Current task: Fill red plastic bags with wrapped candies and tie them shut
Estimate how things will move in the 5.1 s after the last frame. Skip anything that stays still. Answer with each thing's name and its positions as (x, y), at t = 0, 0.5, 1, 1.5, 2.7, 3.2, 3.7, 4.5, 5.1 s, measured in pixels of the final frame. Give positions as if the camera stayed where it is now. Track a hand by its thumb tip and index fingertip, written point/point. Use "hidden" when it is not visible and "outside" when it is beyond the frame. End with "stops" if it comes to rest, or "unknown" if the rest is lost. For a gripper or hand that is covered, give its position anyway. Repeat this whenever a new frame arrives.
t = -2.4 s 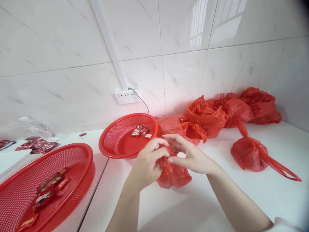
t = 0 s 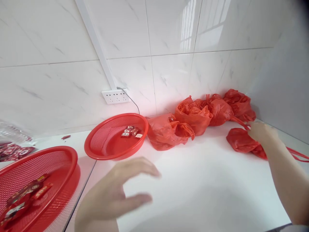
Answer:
red plastic bag with candies: (244, 142) (249, 138) stops
red bag stuffed with bags: (167, 132) (167, 132) (165, 134) (174, 167) (172, 142) (172, 142) (172, 140) (172, 146) (172, 146)
thin red plastic bag: hidden hidden hidden (167, 147) (136, 140) (134, 143) (134, 150) (148, 164) (153, 181)
right hand: (247, 129)/(240, 127) (180, 127)/(177, 128) (179, 118)/(176, 117) (182, 139)/(179, 137) unknown

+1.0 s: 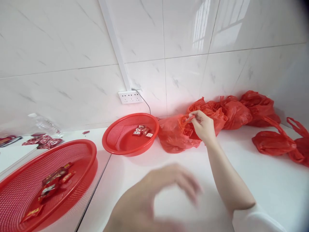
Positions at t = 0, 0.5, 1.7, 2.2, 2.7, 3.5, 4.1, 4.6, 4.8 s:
red bag stuffed with bags: (177, 133) (187, 165) (184, 141) (184, 141) (184, 139) (185, 144) stops
thin red plastic bag: hidden (183, 143) (150, 136) (150, 138) (150, 145) (161, 159) (165, 176) (175, 171) (170, 171)
left hand: (185, 196)/(185, 175) (172, 143)/(178, 146) (141, 132)/(142, 136) (144, 133)/(145, 140) (150, 139)/(150, 136) (155, 140)/(156, 141) (177, 199)/(192, 198) (166, 174)/(165, 164) (162, 181)/(161, 161)
right hand: (192, 118)/(188, 117) (198, 137)/(194, 135) unknown

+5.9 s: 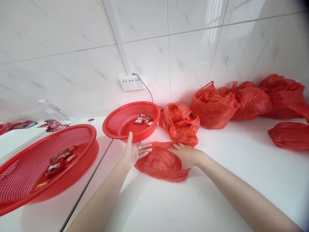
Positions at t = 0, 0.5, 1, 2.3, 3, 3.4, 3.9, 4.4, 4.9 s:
red plastic colander basket: (131, 121) (136, 116) (138, 107) (138, 104) (136, 106) (137, 106) (138, 107) (142, 104) (138, 107)
brown patterned candy packet: hidden hidden hidden (168, 136) (166, 138) (163, 163) stops
red candy packet with white label: (150, 123) (150, 123) (150, 123) (150, 123) (150, 123) (150, 123) (150, 123) (155, 140) (161, 141)
left hand: (132, 132)/(144, 139) (140, 144)/(141, 140) (144, 150)/(149, 142) (139, 148)/(143, 140) (138, 147)/(141, 141) (139, 147)/(142, 140) (140, 148)/(144, 143) (143, 150)/(145, 141) (140, 148)/(144, 143)
right hand: (182, 169)/(168, 148) (167, 141)/(160, 134) (161, 142)/(158, 134) (161, 145)/(164, 135) (162, 142)/(162, 140) (161, 143)/(157, 144) (162, 137)/(162, 135) (163, 150)/(157, 148) (162, 138)/(159, 130)

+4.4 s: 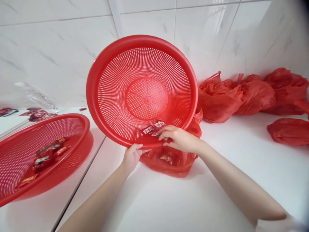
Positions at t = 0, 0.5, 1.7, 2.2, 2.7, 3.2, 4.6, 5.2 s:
red plastic colander basket: (142, 93) (138, 96) (139, 100) (142, 101) (144, 101) stops
red candy packet with white label: (158, 133) (165, 134) (163, 138) (172, 147) (170, 146) (174, 137) (188, 153) (185, 155)
right hand: (166, 144)/(158, 141) (165, 131)/(161, 122) (167, 134)/(163, 131) (185, 148)/(190, 162) (181, 151)/(179, 151) (179, 125)/(182, 129) (176, 140)/(172, 137) (174, 146)/(170, 141)

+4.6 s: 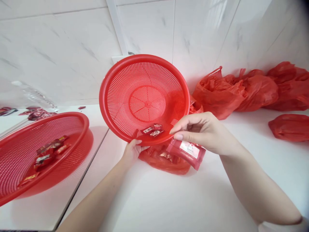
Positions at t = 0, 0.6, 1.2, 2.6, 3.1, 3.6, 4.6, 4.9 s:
red plastic colander basket: (144, 100) (145, 100) (145, 101) (143, 101) (144, 99) (154, 98) (141, 93) (135, 91)
red candy packet with white label: (188, 150) (185, 153) (175, 139) (181, 153) stops
dark red candy packet: (157, 126) (157, 126) (157, 126) (157, 126) (157, 126) (164, 124) (166, 139) (166, 144)
dark red candy packet with white lettering: (155, 133) (155, 133) (155, 133) (155, 133) (155, 133) (155, 133) (159, 130) (166, 128)
right hand: (176, 138)/(172, 135) (174, 144)/(170, 139) (176, 130)/(180, 133) unknown

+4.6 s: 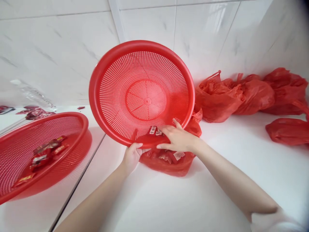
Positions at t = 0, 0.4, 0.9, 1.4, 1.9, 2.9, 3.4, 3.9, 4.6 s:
thin red plastic bag: (168, 160) (168, 160) (168, 160) (168, 160) (168, 160) (168, 160) (168, 160) (168, 160) (161, 160)
red plastic colander basket: (142, 95) (136, 93) (147, 97) (132, 93) (129, 88) (165, 70) (110, 76) outside outside
red plastic colander basket: (42, 155) (42, 155) (42, 155) (42, 155) (42, 155) (23, 153) (84, 129) (122, 114) (123, 118)
dark red candy packet with white lettering: (159, 131) (166, 129) (169, 152) stops
dark red candy packet with white stripe: (153, 130) (153, 130) (156, 132) (164, 137) (162, 144) stops
left hand: (142, 142)/(146, 134) (139, 141)/(143, 134) (147, 144)/(149, 135) (138, 139)/(142, 134) (131, 137)/(134, 133) (100, 132)/(96, 127) (114, 131)/(120, 131) (130, 135)/(130, 132) (140, 145)/(139, 140)
right hand: (159, 146)/(156, 129) (164, 130)/(164, 134) (157, 141)/(154, 132) (165, 136)/(156, 138) (176, 112)/(182, 96) (196, 99)/(189, 100) (179, 119)/(170, 115) (64, 166)/(62, 168) (59, 179)/(64, 177)

